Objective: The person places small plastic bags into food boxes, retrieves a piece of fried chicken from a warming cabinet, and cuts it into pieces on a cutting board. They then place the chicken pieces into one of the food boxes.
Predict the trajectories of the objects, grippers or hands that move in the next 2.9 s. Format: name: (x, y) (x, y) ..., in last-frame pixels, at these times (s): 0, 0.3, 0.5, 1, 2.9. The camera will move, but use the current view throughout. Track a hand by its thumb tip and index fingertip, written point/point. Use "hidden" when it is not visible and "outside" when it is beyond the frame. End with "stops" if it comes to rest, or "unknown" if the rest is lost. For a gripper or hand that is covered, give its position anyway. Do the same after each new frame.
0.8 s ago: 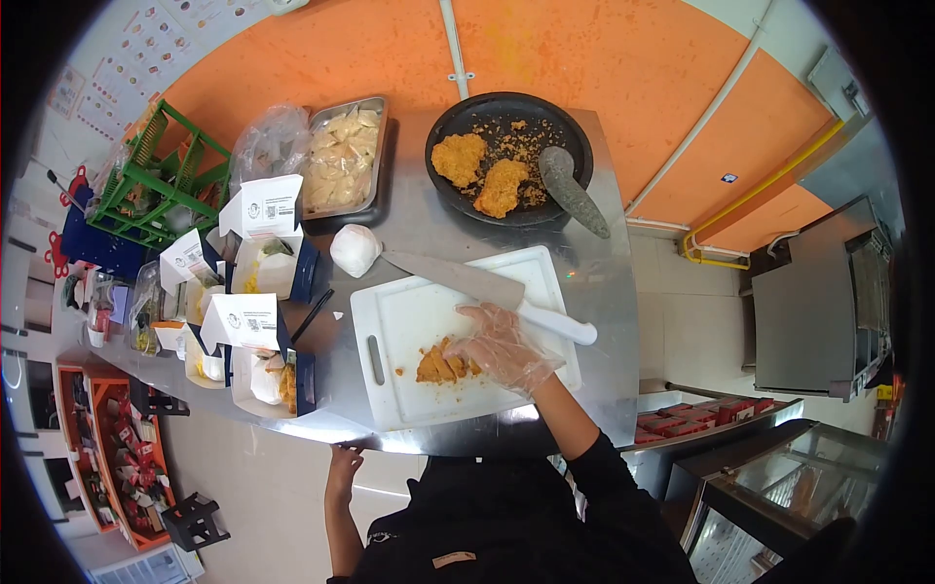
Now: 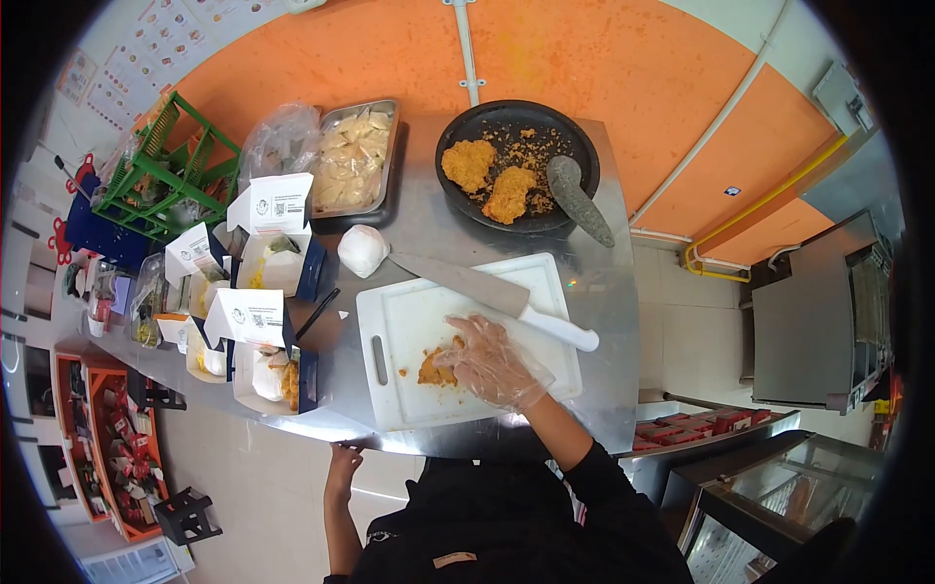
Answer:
fried chicken slice: (468, 361) (465, 360) (462, 358) (505, 346) hidden
right hand: (455, 367)/(443, 365) (466, 360)/(454, 357) (472, 363)/(462, 359) (438, 370)/(422, 369) unknown

